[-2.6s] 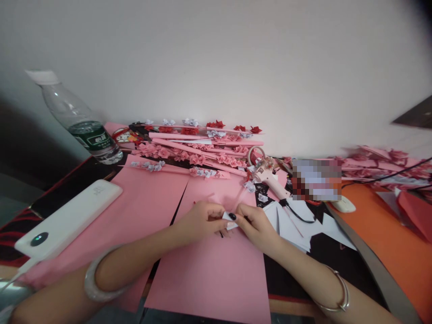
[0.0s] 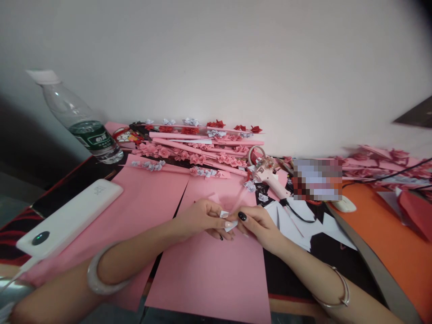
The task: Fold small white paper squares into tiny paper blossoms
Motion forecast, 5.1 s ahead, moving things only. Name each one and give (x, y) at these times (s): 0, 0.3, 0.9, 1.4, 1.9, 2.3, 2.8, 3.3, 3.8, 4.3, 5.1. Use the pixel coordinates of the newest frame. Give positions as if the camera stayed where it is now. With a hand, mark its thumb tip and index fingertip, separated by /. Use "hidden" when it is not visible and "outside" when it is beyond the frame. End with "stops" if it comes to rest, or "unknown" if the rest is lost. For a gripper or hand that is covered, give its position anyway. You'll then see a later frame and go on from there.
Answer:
small folded white paper: (228, 221) (228, 220) (229, 230) (229, 212) (228, 209) (227, 212) (229, 212) (229, 210) (229, 212) stops
left hand: (234, 226)/(234, 229) (233, 225)/(231, 229) (233, 234)/(229, 236) (229, 215)/(227, 220) (227, 211)/(226, 216) (230, 220)/(227, 221) (226, 201)/(226, 218) (223, 210)/(227, 216) (228, 212)/(230, 219) (232, 215)/(228, 221) (231, 221)/(229, 206)
right hand: (240, 215)/(231, 227) (242, 215)/(232, 221) (231, 223)/(236, 233) (245, 205)/(241, 210) (243, 206)/(239, 210) (234, 212)/(233, 215) (235, 208)/(235, 213) (235, 207)/(234, 209) (234, 210)/(236, 220) (233, 213)/(239, 224) (234, 215)/(239, 228)

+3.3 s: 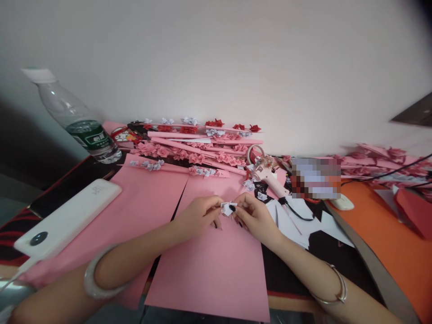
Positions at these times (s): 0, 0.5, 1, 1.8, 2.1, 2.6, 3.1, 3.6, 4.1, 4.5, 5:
small folded white paper: (227, 209) (228, 211) (228, 212) (228, 214) (227, 216) (226, 217) (226, 215) (229, 222) (227, 231) (230, 227) (229, 218)
left hand: (222, 209)/(226, 215) (227, 211)/(229, 217) (230, 213)/(227, 220) (229, 219)/(228, 204) (227, 222)/(231, 206) (227, 226)/(233, 205) (228, 224)/(233, 207) (222, 226)/(222, 229) (227, 235)/(220, 238) (230, 227)/(225, 231) (230, 219)/(229, 221)
right hand: (234, 206)/(233, 208) (233, 209)/(235, 219) (231, 211)/(238, 223) (233, 214)/(237, 227) (232, 215)/(229, 227) (232, 216)/(230, 228) (233, 214)/(234, 226) (228, 225)/(232, 233) (227, 231)/(234, 243) (231, 220)/(236, 234) (234, 211)/(234, 215)

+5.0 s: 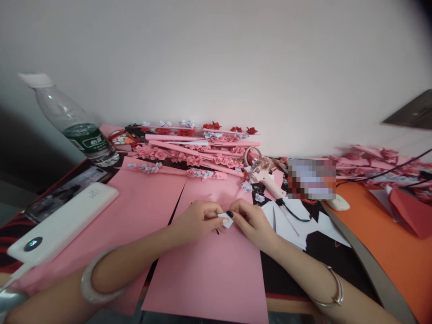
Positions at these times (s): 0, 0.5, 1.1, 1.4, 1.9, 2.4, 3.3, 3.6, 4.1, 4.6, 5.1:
small folded white paper: (226, 220) (224, 210) (224, 211) (224, 211) (223, 209) (225, 217) (225, 217) (225, 219) (225, 223) (228, 224) (225, 218)
left hand: (227, 220)/(226, 223) (224, 211)/(227, 215) (224, 208)/(228, 213) (224, 206)/(227, 212) (225, 210)/(228, 210) (225, 219)/(227, 208) (224, 218)/(223, 198) (226, 220)/(225, 192) (222, 223)/(227, 201) (227, 222)/(229, 204) (222, 218)/(226, 198)
right hand: (231, 212)/(231, 216) (235, 211)/(225, 197) (237, 210)/(223, 202) (238, 214)/(222, 203) (241, 216)/(222, 203) (233, 213)/(234, 213) (233, 211)/(221, 202) (232, 214)/(219, 209) (227, 219)/(224, 221) (237, 213)/(223, 223) (228, 214)/(230, 214)

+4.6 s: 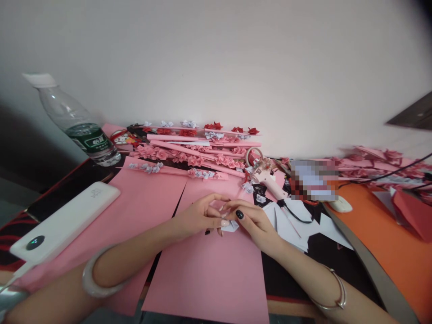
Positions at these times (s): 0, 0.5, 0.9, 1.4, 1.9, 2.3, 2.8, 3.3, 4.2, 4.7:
small folded white paper: (229, 225) (226, 219) (229, 226) (226, 231) (226, 227) (223, 212) (222, 214) (222, 218) (227, 234) (224, 224)
left hand: (229, 223)/(231, 205) (223, 219)/(227, 199) (230, 232)/(231, 210) (229, 237)/(221, 232) (229, 232)/(222, 234) (229, 215)/(219, 219) (228, 216)/(223, 222) (230, 220)/(220, 222) (232, 240)/(225, 241) (221, 230)/(211, 233)
right hand: (239, 214)/(224, 224) (229, 215)/(232, 215) (230, 219)/(239, 230) (227, 225)/(233, 238) (232, 220)/(230, 229) (240, 209)/(231, 212) (237, 214)/(225, 215) (234, 221)/(221, 220) (228, 228)/(232, 238) (235, 219)/(239, 228)

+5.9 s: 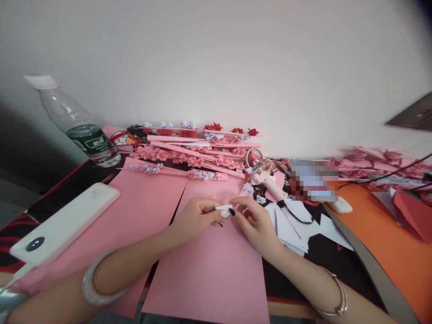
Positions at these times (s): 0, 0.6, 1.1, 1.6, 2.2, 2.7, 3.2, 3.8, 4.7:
small folded white paper: (224, 210) (223, 210) (221, 208) (227, 228) (228, 226) (227, 228) (228, 226) (229, 239) (228, 217)
left hand: (227, 213)/(229, 216) (226, 207)/(231, 211) (225, 208)/(228, 210) (226, 229)/(227, 238) (231, 228)/(229, 237) (231, 231)/(228, 238) (231, 227)/(228, 236) (230, 240)/(230, 248) (229, 218)/(231, 226)
right hand: (237, 212)/(230, 205) (237, 217)/(225, 206) (236, 218)/(224, 206) (230, 222)/(236, 233) (229, 222)/(225, 219) (239, 221)/(227, 225) (239, 220)/(226, 222) (227, 228)/(236, 240) (230, 211)/(231, 217)

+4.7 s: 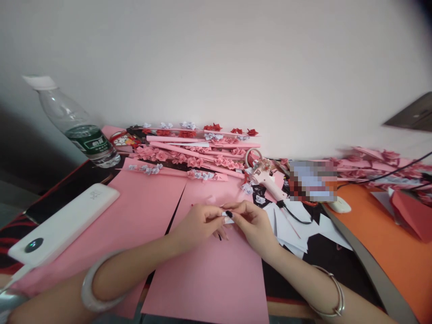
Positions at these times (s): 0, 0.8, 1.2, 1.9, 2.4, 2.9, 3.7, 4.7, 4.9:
small folded white paper: (227, 218) (221, 209) (228, 219) (226, 216) (225, 212) (225, 211) (224, 216) stops
left hand: (229, 219)/(231, 227) (225, 209)/(228, 215) (228, 220)/(229, 229) (224, 217)/(224, 221) (223, 213)/(225, 214) (223, 210)/(229, 213) (222, 220)/(222, 221) (220, 215)/(220, 213) (224, 219)/(221, 215)
right hand: (230, 212)/(231, 218) (235, 217)/(222, 211) (232, 214)/(235, 227) (238, 210)/(234, 214) (236, 215)/(234, 213) (237, 213)/(231, 213) (233, 217)/(229, 219) (234, 216)/(229, 221) (234, 215)/(227, 216)

